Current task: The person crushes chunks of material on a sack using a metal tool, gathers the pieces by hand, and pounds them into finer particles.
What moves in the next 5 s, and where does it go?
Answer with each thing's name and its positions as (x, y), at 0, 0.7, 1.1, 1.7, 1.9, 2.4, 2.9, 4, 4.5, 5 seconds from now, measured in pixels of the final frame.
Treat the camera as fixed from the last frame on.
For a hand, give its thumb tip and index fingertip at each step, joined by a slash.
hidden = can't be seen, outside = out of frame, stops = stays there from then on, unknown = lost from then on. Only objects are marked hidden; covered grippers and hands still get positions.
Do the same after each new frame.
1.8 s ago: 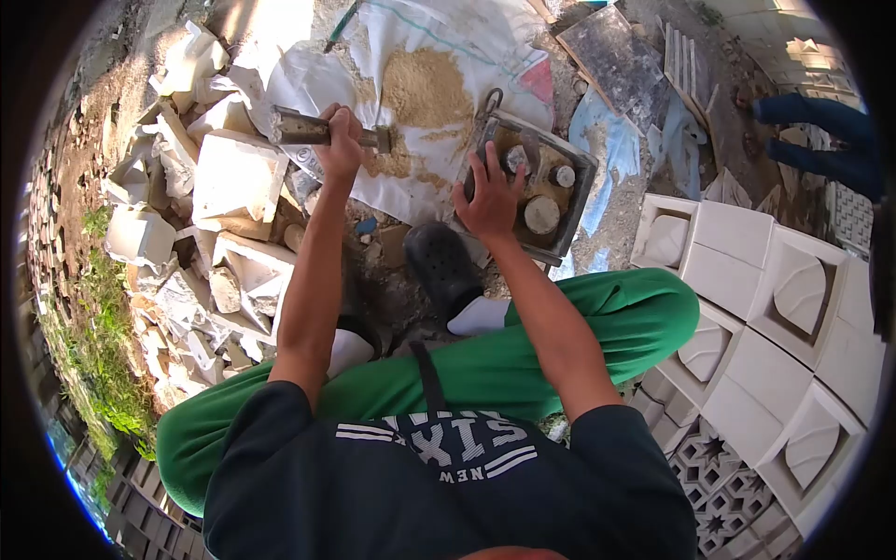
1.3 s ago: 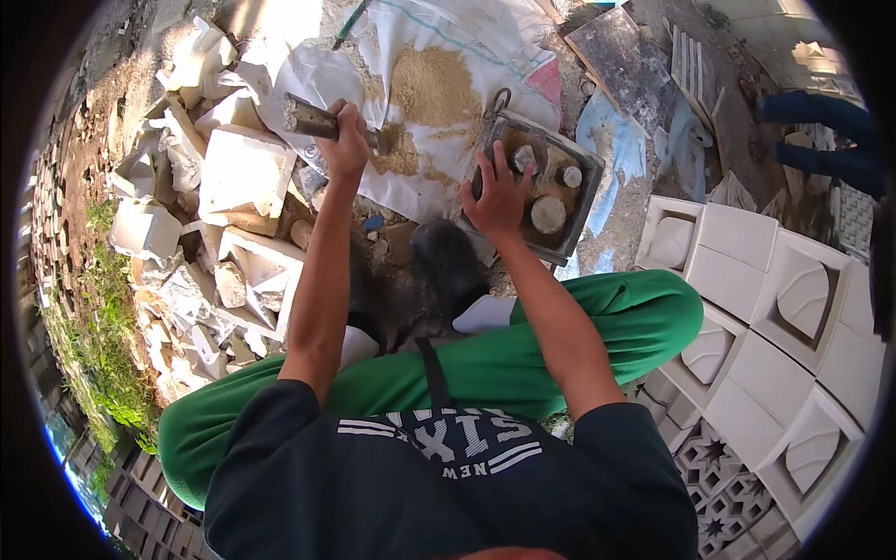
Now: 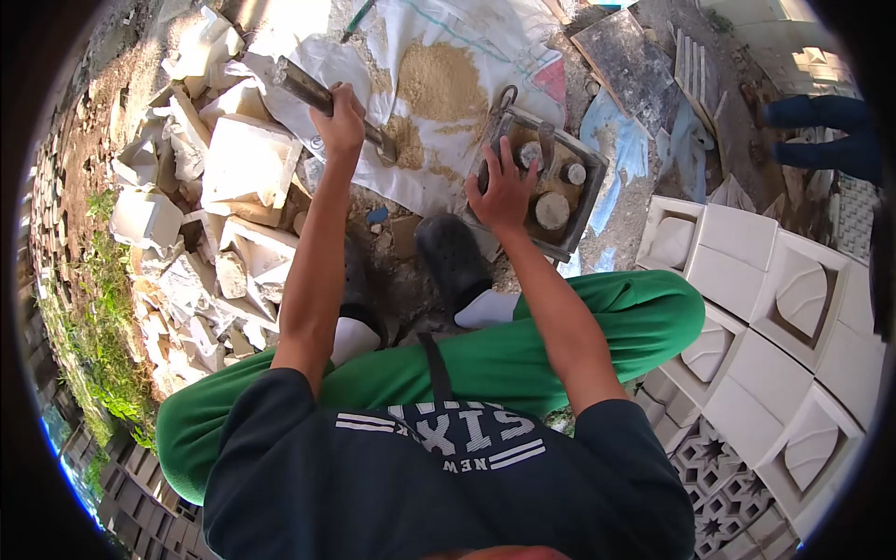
metal pounding tool: (333, 106) (360, 107) (340, 111) (354, 124) (345, 112) (339, 110) (349, 111) (330, 96) (347, 97) (333, 96)
left hand: (346, 89)/(345, 113) (392, 94)/(388, 119) (369, 89)/(367, 115) (380, 107)/(380, 128) (380, 95)/(377, 120) (377, 91)/(373, 118) (374, 96)/(370, 118) (360, 85)/(362, 110) (364, 82)/(366, 103) (356, 82)/(354, 101)

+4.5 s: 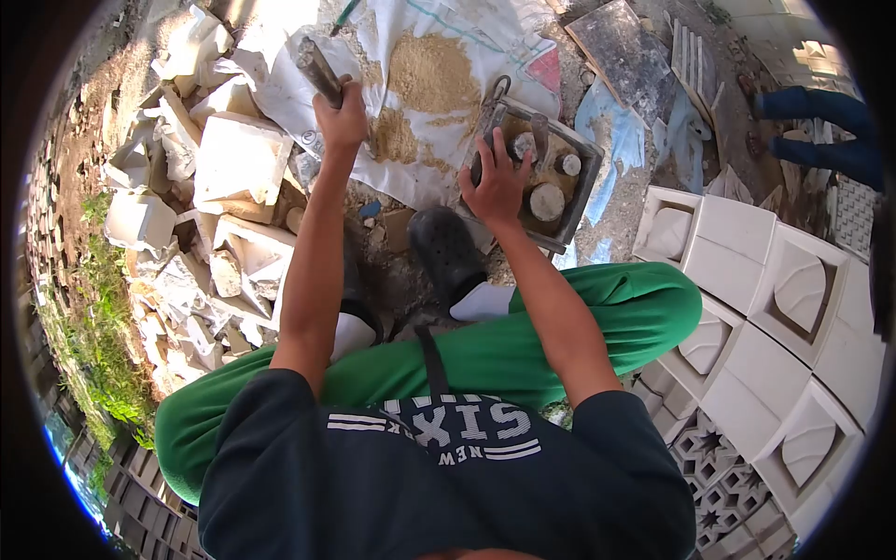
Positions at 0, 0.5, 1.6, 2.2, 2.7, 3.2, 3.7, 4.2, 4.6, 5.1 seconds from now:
metal pounding tool: (335, 92) (321, 92) (344, 84) (342, 104) (324, 118) (331, 108) (339, 79) (342, 82) (365, 77) (355, 96)
left hand: (352, 77)/(354, 98) (344, 77)/(342, 96) (364, 70)/(361, 92) (372, 86)/(372, 107) (352, 93)/(347, 116) (351, 85)/(347, 108) (359, 77)/(357, 97) (365, 70)/(363, 96) (383, 80)/(374, 104) (375, 91)/(376, 111)

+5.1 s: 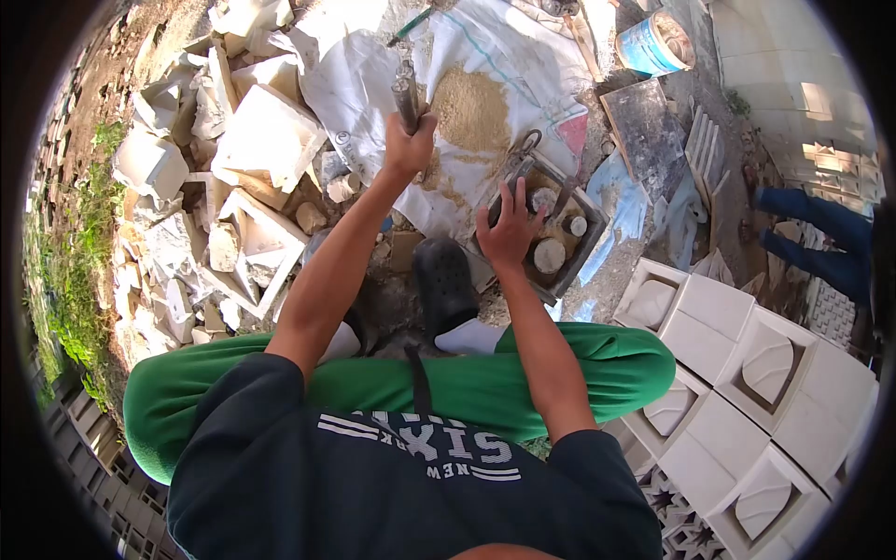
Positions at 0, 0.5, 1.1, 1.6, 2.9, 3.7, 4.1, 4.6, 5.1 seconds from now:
metal pounding tool: (409, 112) (422, 99) (409, 116) (384, 108) (407, 93) (398, 92) (394, 90) (399, 113) (412, 102)
left hand: (429, 113)/(425, 132) (436, 104)/(423, 122) (425, 119)/(415, 135) (404, 107)/(397, 127) (433, 98)/(420, 116) (419, 98)/(414, 117) (419, 95)/(413, 112) (419, 107)/(413, 124) (440, 101)/(433, 118)

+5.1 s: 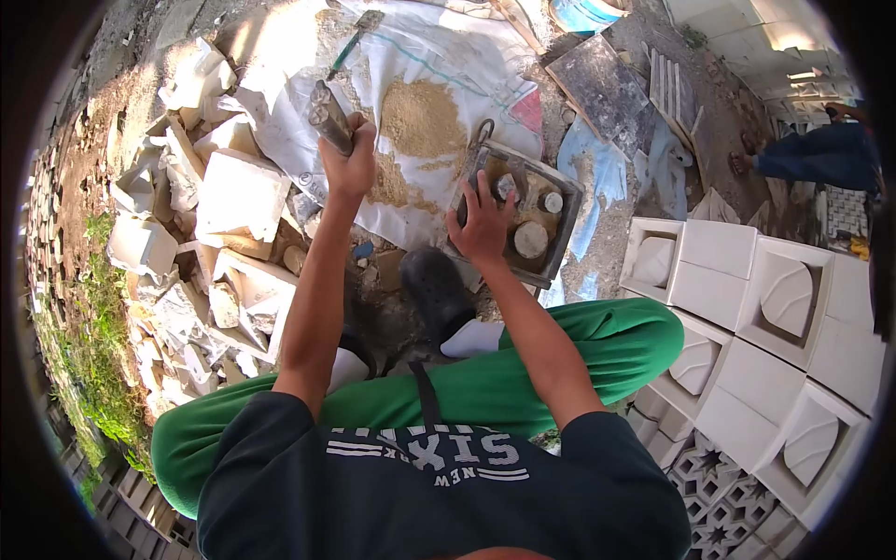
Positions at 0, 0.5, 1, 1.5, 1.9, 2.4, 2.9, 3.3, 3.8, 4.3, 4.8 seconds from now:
metal pounding tool: (340, 133) (324, 138) (320, 147) (313, 146) (327, 143) (359, 128) (389, 161) (403, 157) (385, 145) (389, 143) (455, 168)
white woven sack: (409, 123) (409, 123) (409, 123) (409, 123) (409, 123) (409, 123) (386, 128) stops
left hand: (366, 124)/(363, 141) (355, 130)/(350, 150) (338, 129)/(337, 148) (342, 132)/(339, 154) (354, 132)/(349, 155) (381, 123)/(371, 141) (332, 213)/(319, 211) (357, 223)/(349, 230) (370, 228)/(357, 227) (363, 220)/(356, 227) (364, 198)/(370, 200)
right hand: (457, 211)/(471, 182) (457, 210)/(469, 182) (455, 214)/(466, 188) (457, 211)/(470, 184) (458, 208)/(472, 180) (410, 191)/(426, 155) (377, 123)/(388, 144) (399, 121)/(412, 139) (375, 113)/(389, 126) (376, 113)/(392, 130) (451, 139)/(463, 163)

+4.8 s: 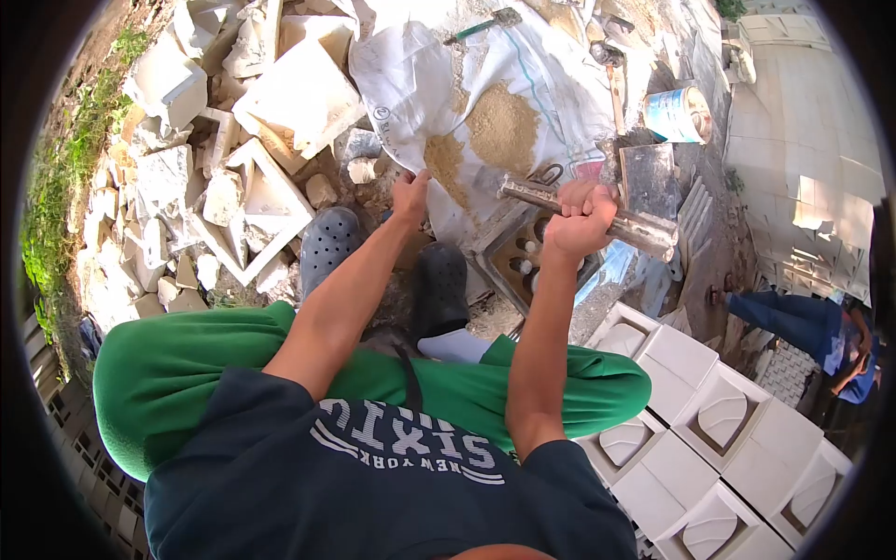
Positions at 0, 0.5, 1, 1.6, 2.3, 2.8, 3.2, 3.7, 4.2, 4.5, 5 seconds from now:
metal pounding tool: (585, 213) (612, 294) (587, 283) (594, 273) (589, 268) (591, 262) (590, 259) (604, 265) (620, 276) (616, 272) (611, 262)
left hand: (426, 171)/(426, 175) (427, 159)/(450, 162) (420, 161)/(442, 162) (449, 186)/(463, 196) (490, 185)/(498, 179) (492, 170)/(494, 168) (499, 168)/(500, 164) (479, 208)/(480, 207) (475, 205)/(498, 194) (481, 177)/(502, 171) (519, 177)/(486, 133)
right hand: (597, 190)/(593, 213) (640, 283)/(627, 303) (608, 270)/(600, 289) (619, 264)/(609, 283) (602, 256)/(597, 275) (602, 251)/(597, 270) (600, 250)/(596, 269) (624, 258)/(612, 278) (649, 279)/(636, 296) (645, 276)/(631, 291) (639, 265)/(624, 286)

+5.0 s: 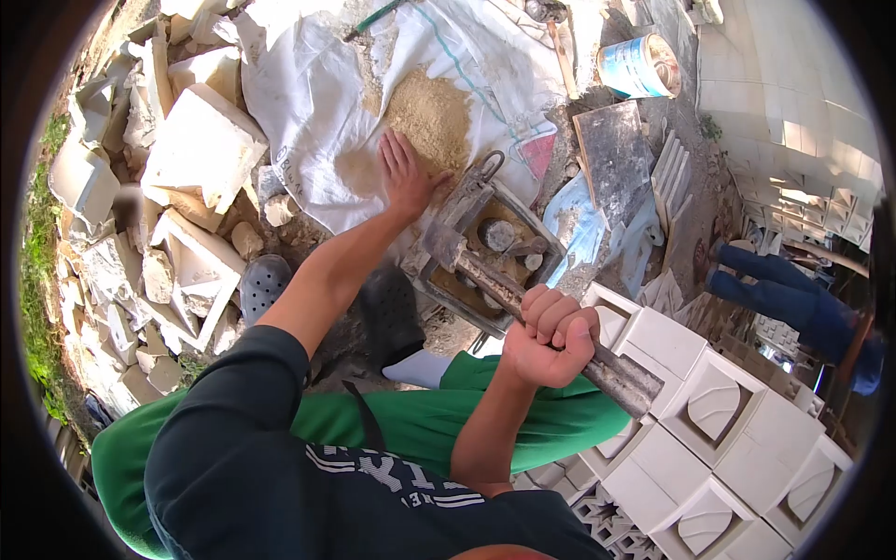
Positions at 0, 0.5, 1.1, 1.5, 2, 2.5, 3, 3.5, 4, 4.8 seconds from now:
metal pounding tool: (543, 316) (539, 326) (534, 339) (537, 328) (532, 319) (516, 319) (503, 332) (509, 336) (502, 335) (487, 317)
left hand: (452, 176)/(404, 135) (447, 132)/(416, 89) (413, 194)/(385, 152) (445, 176)/(432, 139) (430, 156)/(453, 133) (379, 208)/(383, 168) (403, 238)/(428, 218) (420, 182)/(427, 141) (417, 160)/(406, 118) (401, 195)/(400, 172)

